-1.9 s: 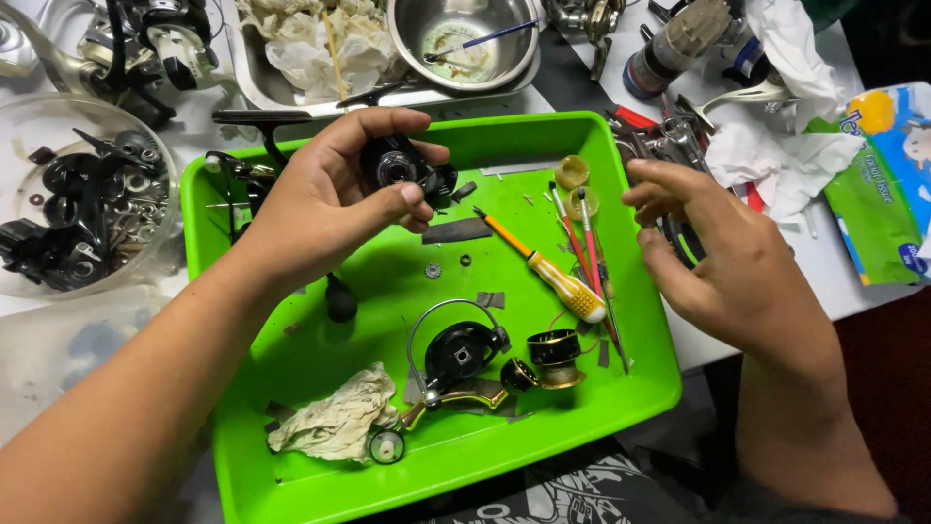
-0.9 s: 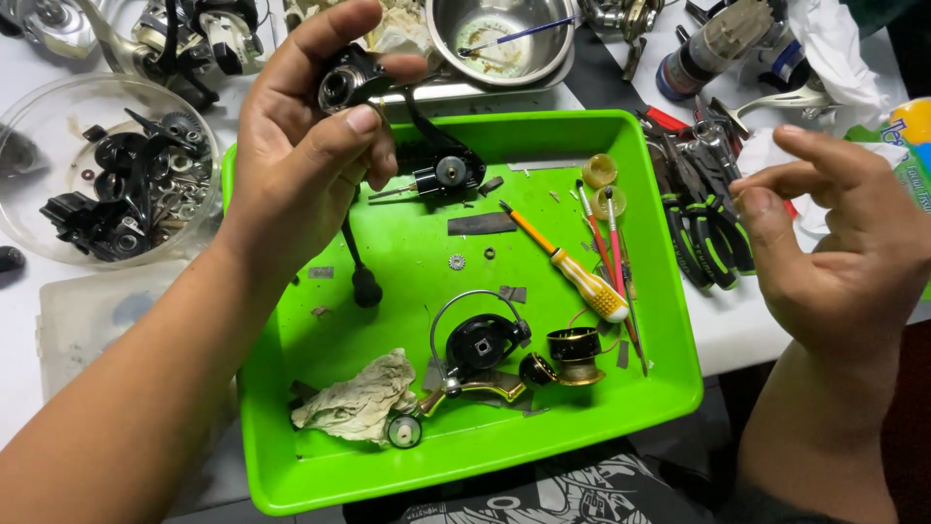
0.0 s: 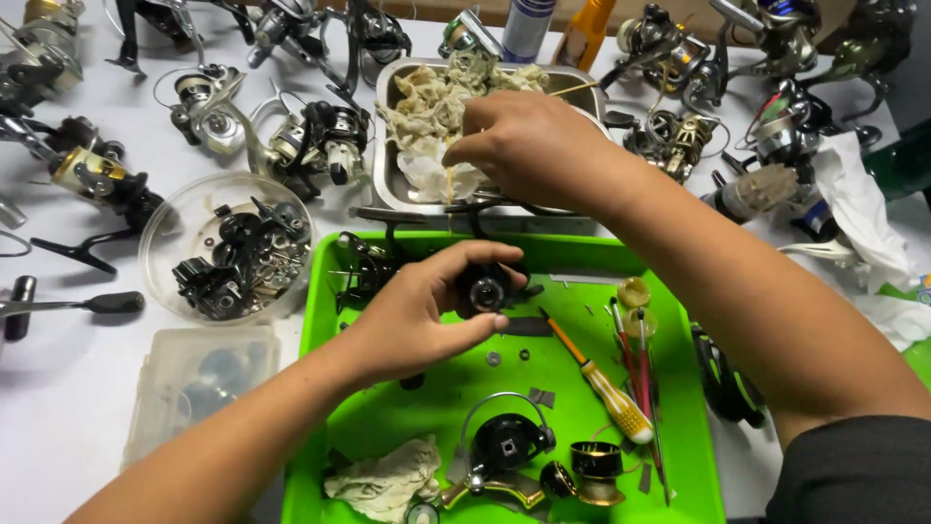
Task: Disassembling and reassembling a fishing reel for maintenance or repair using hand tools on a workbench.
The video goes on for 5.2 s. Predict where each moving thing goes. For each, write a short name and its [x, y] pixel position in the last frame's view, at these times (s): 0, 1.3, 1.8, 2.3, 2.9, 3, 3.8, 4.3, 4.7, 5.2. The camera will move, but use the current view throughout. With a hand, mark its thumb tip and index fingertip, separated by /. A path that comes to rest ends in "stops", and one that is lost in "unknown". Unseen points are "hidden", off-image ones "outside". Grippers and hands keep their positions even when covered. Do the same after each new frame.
thin wooden stick: [449, 178] [553, 241] [546, 268] [541, 288] [546, 273] [545, 276] [543, 285] [545, 285] [545, 282] [540, 259]
left hand: [504, 324]/[519, 258] [508, 317]/[517, 262] [505, 315]/[516, 275] [506, 313]/[516, 265] [498, 304]/[506, 261] [498, 303]/[505, 261] [496, 300]/[505, 263] [494, 295]/[502, 258] [492, 276]/[507, 259] [486, 267]/[503, 271]
right hand: [479, 157]/[457, 162] [541, 258]/[537, 240] [520, 278]/[521, 266] [511, 287]/[511, 285] [518, 276]/[520, 273] [520, 278]/[519, 274] [510, 282]/[515, 281] [507, 282]/[515, 280] [502, 278]/[511, 276] [526, 275]/[528, 240]

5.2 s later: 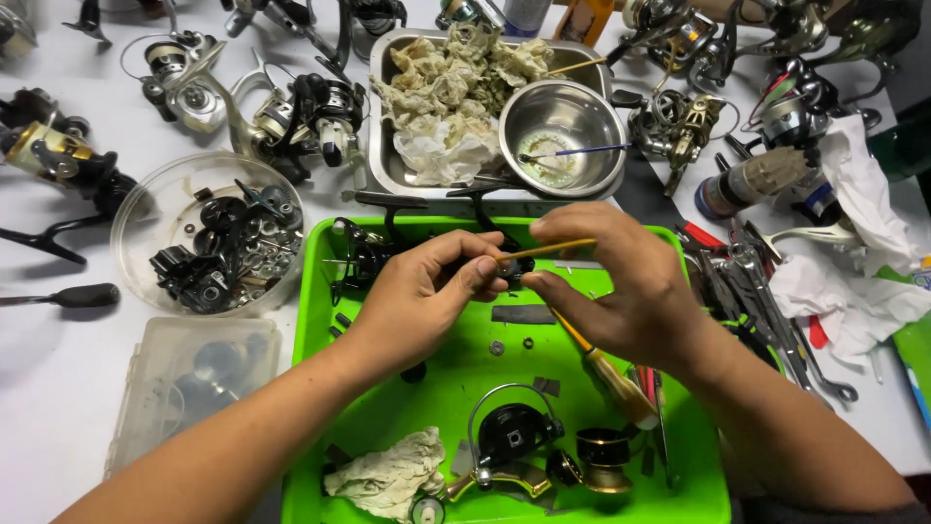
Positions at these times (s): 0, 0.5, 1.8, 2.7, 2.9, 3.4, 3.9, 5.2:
black reel side housing: [495, 271] [478, 267] [472, 279] [477, 282] [476, 281] [482, 281] [492, 304] [278, 145]
thin wooden stick: [545, 249] [517, 246] [541, 260] [544, 263] [543, 259] [535, 251] [571, 294] hidden
green and black needle-nose pliers: [727, 310] [727, 310] [722, 282] [754, 261] [809, 269] [754, 305] stops
left hand: [490, 258]/[507, 262] [485, 263]/[496, 266] [497, 272]/[502, 279] [497, 274]/[504, 280] [497, 274]/[504, 282] [496, 272]/[506, 277] [511, 298]/[520, 305] [263, 133]/[253, 120]
right hand: [534, 268]/[538, 230] [826, 303]/[842, 279] [734, 339]/[740, 249] [740, 301]/[784, 229] [793, 293]/[836, 242] [736, 325]/[777, 285] [575, 352]/[579, 281] [664, 252]/[667, 231]

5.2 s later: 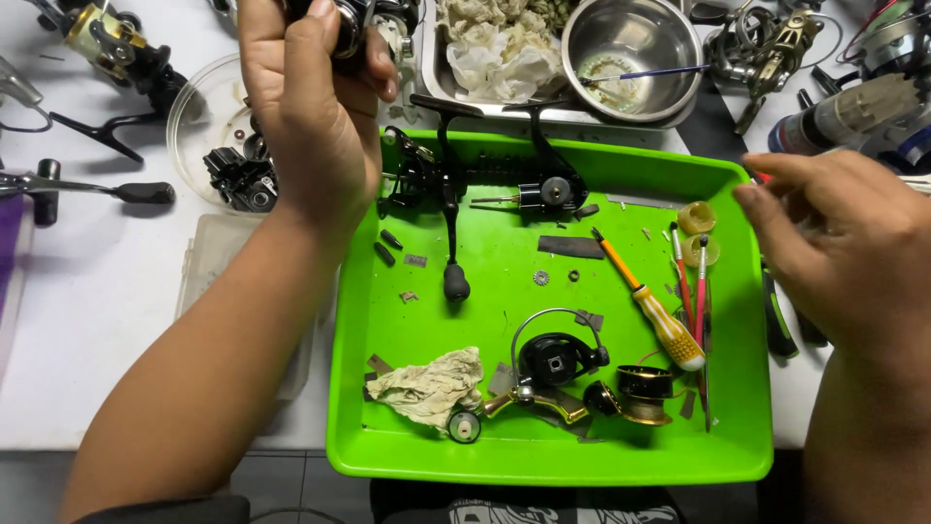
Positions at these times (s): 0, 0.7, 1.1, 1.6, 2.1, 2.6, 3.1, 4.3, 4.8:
black reel side housing: [343, 23] [325, 30] [325, 26] [342, 29] [356, 35] [362, 39] [375, 41] [394, 48] [393, 50]
left hand: [329, 8]/outside [288, 11]/[310, 11] [288, 11]/outside [305, 9]/outside [324, 18]/outside [326, 17]/outside [331, 28]/outside [357, 34]/outside [360, 34]/outside
right hand: [743, 184]/[750, 159] [423, 246]/[420, 248] [424, 253]/[430, 256] [532, 139]/[526, 134] [520, 106]/[524, 96] [474, 135]/[509, 161] [500, 155]/[504, 177] [512, 178]/[517, 184] [523, 186]/[505, 184]

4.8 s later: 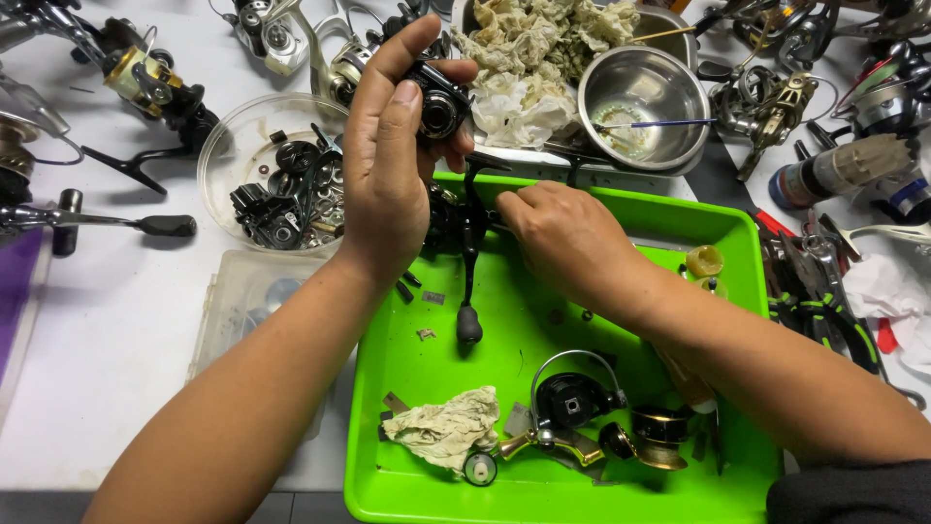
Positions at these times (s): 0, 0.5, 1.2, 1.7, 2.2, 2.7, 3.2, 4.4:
black reel side housing: [438, 108] [438, 104] [437, 105] [436, 105] [435, 101] [566, 205] [576, 223] [574, 228]
left hand: [409, 94]/[431, 32] [411, 97]/[432, 32] [411, 92]/[431, 34] [411, 92]/[431, 34] [418, 92]/[432, 29] [570, 228]/[586, 146] [580, 252]/[590, 164] [573, 254]/[601, 195]
right hand: [540, 226]/[523, 224] [544, 229]/[522, 222] [514, 224]/[516, 227] [514, 225]/[515, 234] [525, 203]/[500, 193] [641, 219]/[621, 198] [637, 226]/[618, 209] [616, 243]/[610, 222]

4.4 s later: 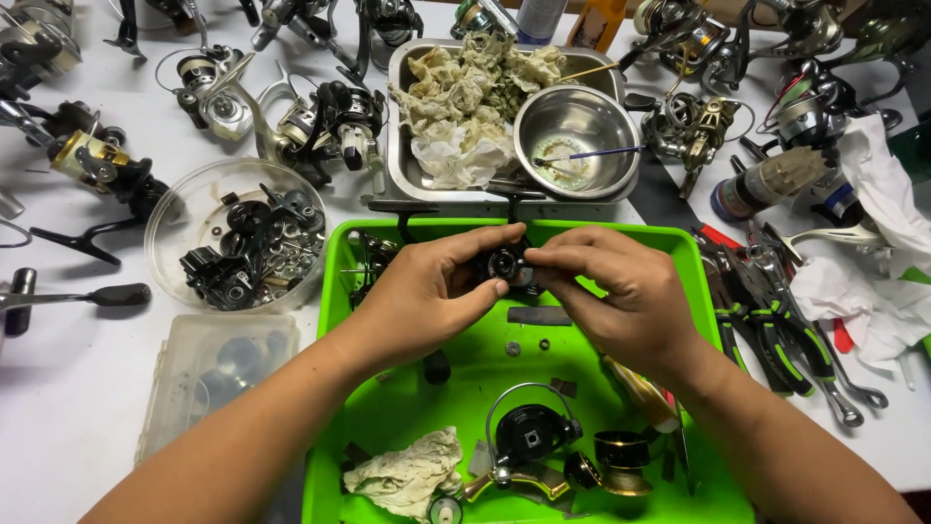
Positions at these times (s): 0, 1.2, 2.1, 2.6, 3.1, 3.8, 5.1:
black reel side housing: [502, 263] [491, 271] [491, 272] [491, 276] [489, 271] [487, 265] [471, 271]
green and black needle-nose pliers: [771, 320] [771, 320] [771, 320] [771, 320] [768, 313] [658, 299] [516, 260]
small gray sandpaper piece: [525, 259] hidden hidden hidden [514, 279] [519, 272] hidden
left hand: [503, 288]/[525, 230] [506, 286]/[528, 248] [505, 288]/[524, 264] [508, 289]/[526, 276] [504, 282]/[517, 281] [503, 273]/[515, 269] [500, 273]/[521, 266]
right hand: [539, 275]/[529, 256] [533, 279]/[524, 283] [530, 286]/[516, 292] [530, 288]/[520, 262] [752, 343]/[791, 298] [664, 349]/[686, 290] [517, 283]/[517, 237]

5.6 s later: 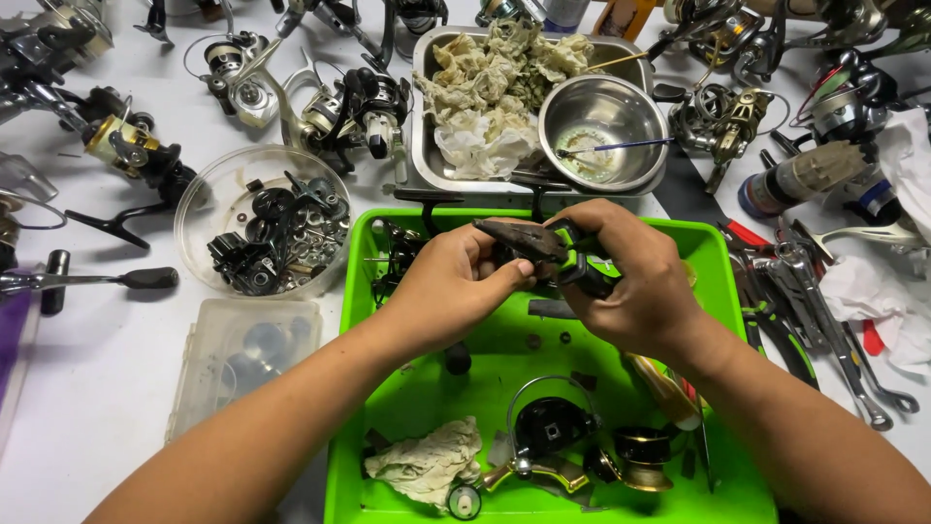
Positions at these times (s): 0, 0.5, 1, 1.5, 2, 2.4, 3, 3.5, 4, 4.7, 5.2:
black reel side housing: [503, 262] [502, 257] [501, 252] hidden hidden hidden [514, 252] [530, 266] [529, 266] [529, 288] [532, 289]
green and black needle-nose pliers: [560, 255] [546, 273] [629, 236] [550, 270] [550, 286] [562, 282] [601, 271] [589, 262] [597, 254] [563, 272] [564, 268]
left hand: [528, 266]/[543, 244] [527, 263]/[547, 243] [520, 246]/[535, 237] [521, 273]/[544, 243] [528, 266]/[548, 251] [514, 274]/[544, 256] [519, 243]/[532, 241] [533, 257]/[541, 261] [521, 263]/[553, 243] [538, 266]/[549, 277] [532, 275]/[558, 274]
right hand: [557, 264]/[555, 229] [545, 272]/[537, 235] [590, 250]/[621, 199] [535, 290]/[544, 237] [549, 283]/[546, 246] [555, 283]/[559, 236] [580, 308]/[612, 231] [567, 281]/[581, 231] [573, 269]/[582, 221] [553, 289]/[544, 241] [543, 293]/[539, 240]

